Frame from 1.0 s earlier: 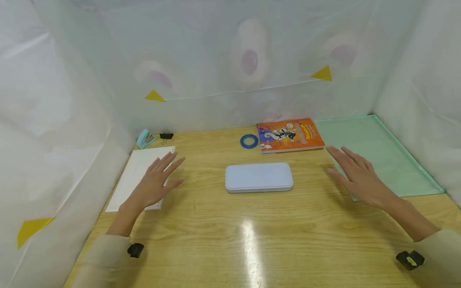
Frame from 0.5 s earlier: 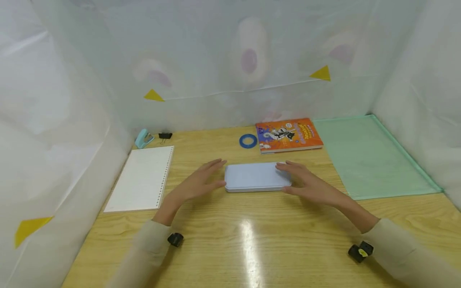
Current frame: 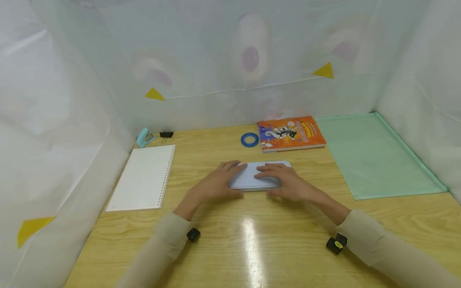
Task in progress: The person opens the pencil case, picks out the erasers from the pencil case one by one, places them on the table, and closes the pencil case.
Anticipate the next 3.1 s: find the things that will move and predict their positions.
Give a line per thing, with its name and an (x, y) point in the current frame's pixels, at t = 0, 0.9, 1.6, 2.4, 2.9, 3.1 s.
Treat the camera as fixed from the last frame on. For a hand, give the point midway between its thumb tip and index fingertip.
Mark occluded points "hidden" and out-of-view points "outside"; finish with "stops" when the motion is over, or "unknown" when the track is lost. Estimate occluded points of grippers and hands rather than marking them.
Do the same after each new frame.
left hand: (248, 179) (247, 172) (247, 170) (247, 171) (248, 174) (248, 175)
right hand: (264, 186) (262, 177) (263, 174) (264, 172) (281, 173) (282, 170)

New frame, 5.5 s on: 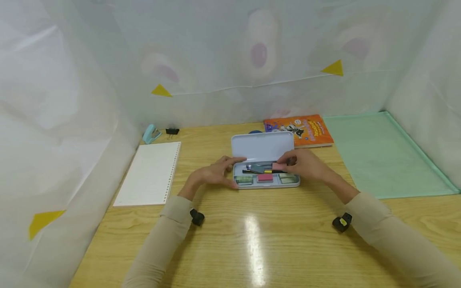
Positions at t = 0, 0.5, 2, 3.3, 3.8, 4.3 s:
light pink eraser: (279, 166) (301, 154) hidden (306, 155) stops
dark gray-blue eraser: (258, 169) (258, 169) (258, 169) (258, 169) (268, 165) (299, 154)
right hand: (282, 167) (306, 154) (293, 156) (261, 169) (271, 162) (306, 151)

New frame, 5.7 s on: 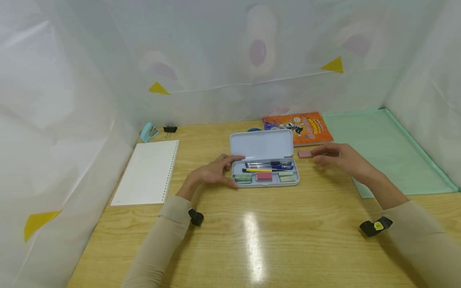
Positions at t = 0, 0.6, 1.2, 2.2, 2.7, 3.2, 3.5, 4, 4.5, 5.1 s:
small pale green-white eraser: (286, 174) (286, 174) (285, 175) (300, 163) (305, 162) stops
right hand: (316, 155) (291, 173) (291, 176) (303, 161) (310, 159) (316, 158) (309, 162) (294, 178) stops

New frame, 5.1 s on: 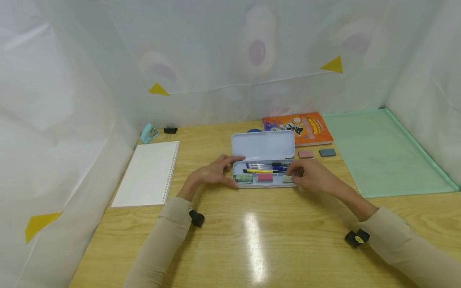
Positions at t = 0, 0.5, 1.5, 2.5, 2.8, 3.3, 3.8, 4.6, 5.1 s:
small pale green-white eraser: (288, 178) (306, 162) (327, 159) stops
bright pink eraser: (265, 177) (265, 177) (265, 177) (265, 177) (265, 176) (268, 177) (292, 168) (311, 169) (313, 168)
right hand: (293, 177) (310, 160) (334, 154) (275, 174) (270, 176) (272, 177) (296, 168) (317, 167) (320, 164)

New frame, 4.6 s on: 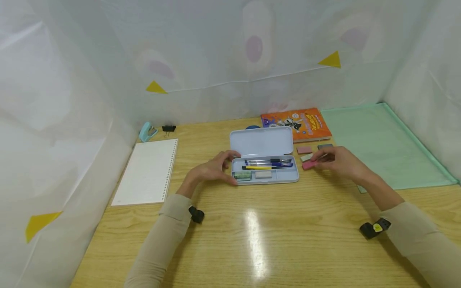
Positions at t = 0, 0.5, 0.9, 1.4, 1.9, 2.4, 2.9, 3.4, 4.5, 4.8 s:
white eraser: (264, 174) (264, 174) (264, 174) (264, 174) (263, 175) (261, 176) (265, 175) (296, 165) (330, 161) (331, 162)
right hand: (315, 163) (318, 161) (296, 166) (273, 178) (273, 178) (269, 175) (272, 174) (303, 161) (336, 153) (339, 150)

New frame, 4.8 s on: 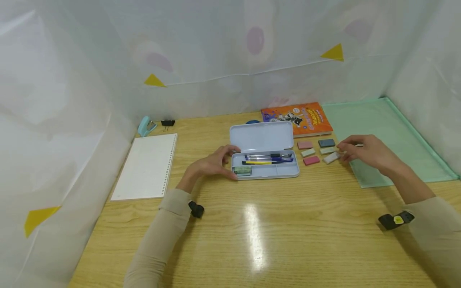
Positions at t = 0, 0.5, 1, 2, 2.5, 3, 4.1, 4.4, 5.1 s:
green patterned eraser: (243, 170) (243, 170) (243, 170) (243, 169) (250, 167) (288, 158) (316, 170) stops
right hand: (340, 146) (304, 152) (263, 162) (249, 172) (258, 168) (296, 160) (322, 161) (310, 157) (256, 171)

